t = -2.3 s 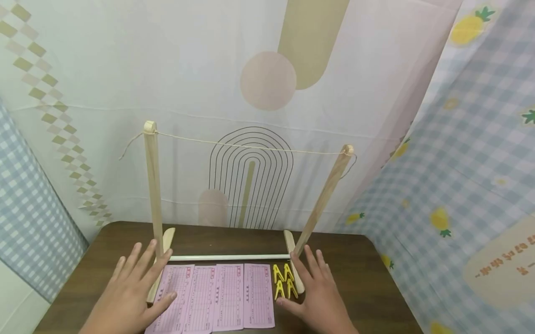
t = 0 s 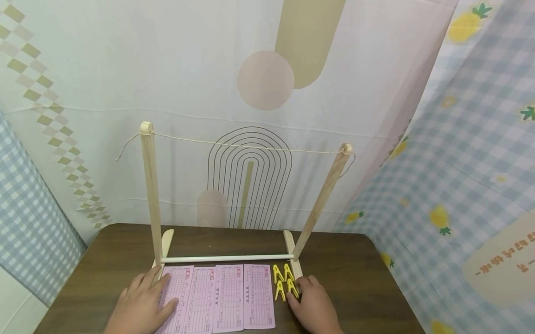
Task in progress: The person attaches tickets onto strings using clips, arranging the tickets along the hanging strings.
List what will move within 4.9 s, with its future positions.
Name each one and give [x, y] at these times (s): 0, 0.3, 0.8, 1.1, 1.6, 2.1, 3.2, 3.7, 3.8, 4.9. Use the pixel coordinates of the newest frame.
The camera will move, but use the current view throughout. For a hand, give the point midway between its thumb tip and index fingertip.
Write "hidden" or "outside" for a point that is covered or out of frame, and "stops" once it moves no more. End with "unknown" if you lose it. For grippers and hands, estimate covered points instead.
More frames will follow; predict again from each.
pink paper ticket: [176, 297] [176, 296] [176, 297] [177, 297] [180, 294] [177, 296] [180, 275] [178, 249] [177, 246] [184, 201]
yellow plastic clothespin: [292, 288] [291, 288] [291, 291] [291, 293] [294, 297] [297, 293] [282, 271] [268, 259] [267, 254] [249, 172]
left hand: [177, 288] [177, 287] [179, 292] [180, 292] [182, 289] [173, 282] [179, 264] [173, 239] [173, 236] [180, 192]
right hand: [293, 289] [293, 292] [293, 295] [295, 300] [298, 305] [305, 297] [287, 270] [274, 255] [273, 251] [260, 169]

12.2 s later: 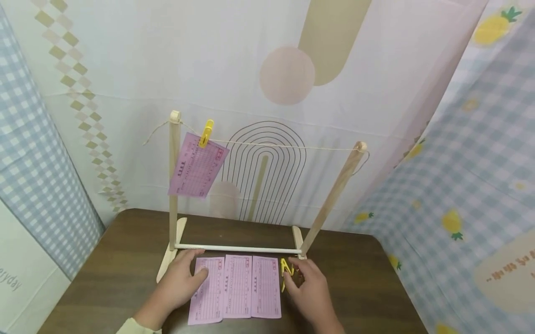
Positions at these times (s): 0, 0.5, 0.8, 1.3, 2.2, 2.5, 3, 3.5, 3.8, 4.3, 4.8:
pink paper ticket: [207, 290] [208, 289] [207, 290] [207, 291] [207, 286] [207, 289] [208, 276] [218, 255] [225, 244] [228, 233] [230, 222]
yellow plastic clothespin: [284, 285] [287, 282] [287, 282] [288, 284] [286, 283] [287, 284] [288, 280] [290, 263] [294, 249] [292, 230] [289, 202]
left hand: [208, 258] [207, 266] [208, 268] [209, 271] [208, 266] [208, 266] [211, 261] [216, 244] [221, 233] [224, 223] [226, 211]
right hand: [288, 266] [288, 279] [287, 282] [286, 284] [286, 292] [288, 293] [294, 284] [296, 258] [300, 242] [300, 228] [297, 202]

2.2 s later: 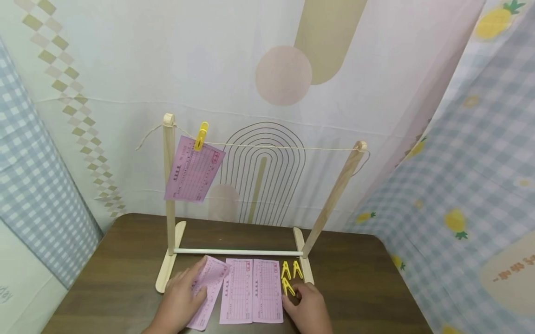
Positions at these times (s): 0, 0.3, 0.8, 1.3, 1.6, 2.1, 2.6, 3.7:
pink paper ticket: [206, 291] [207, 295] [207, 281] [217, 260] [223, 249] [227, 238] [228, 226] [245, 197]
yellow plastic clothespin: [288, 287] [288, 288] [289, 284] [291, 267] [295, 252] [292, 234] [288, 205] [270, 139]
left hand: [208, 271] [207, 271] [210, 266] [215, 248] [220, 237] [223, 226] [225, 214] [240, 184]
right hand: [288, 295] [289, 296] [296, 287] [297, 261] [300, 244] [300, 231] [297, 204] [278, 133]

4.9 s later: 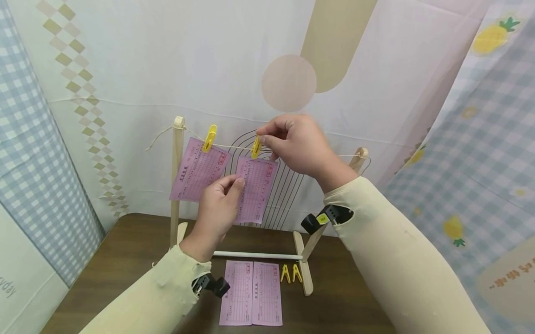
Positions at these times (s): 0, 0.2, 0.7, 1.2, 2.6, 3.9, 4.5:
left hand: [246, 177] [245, 177] [244, 176] [244, 175] [246, 186] [233, 237] [233, 258]
right hand: [261, 138] [260, 140] [260, 143] [258, 144] [262, 142] [290, 233] [301, 266]

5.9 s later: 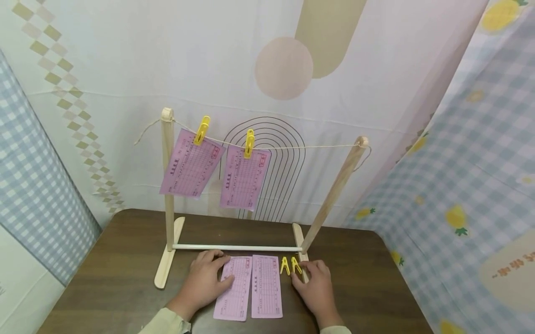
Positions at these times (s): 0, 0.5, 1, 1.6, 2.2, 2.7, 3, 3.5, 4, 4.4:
pink paper ticket: [234, 288] [228, 287] [228, 288] [226, 279] [232, 259] [242, 249] [249, 240] [257, 224] [272, 211] [283, 200]
yellow plastic clothespin: [296, 265] [294, 267] [294, 267] [298, 266] [306, 257] [308, 238] [309, 227] [311, 201] [319, 166] [313, 145]
left hand: [234, 266] [232, 263] [231, 265] [224, 259] [232, 243] [242, 230] [247, 223] [255, 207] [270, 194] [279, 182]
right hand: [297, 270] [297, 272] [298, 273] [305, 267] [312, 255] [313, 236] [313, 223] [317, 197] [324, 159] [318, 137]

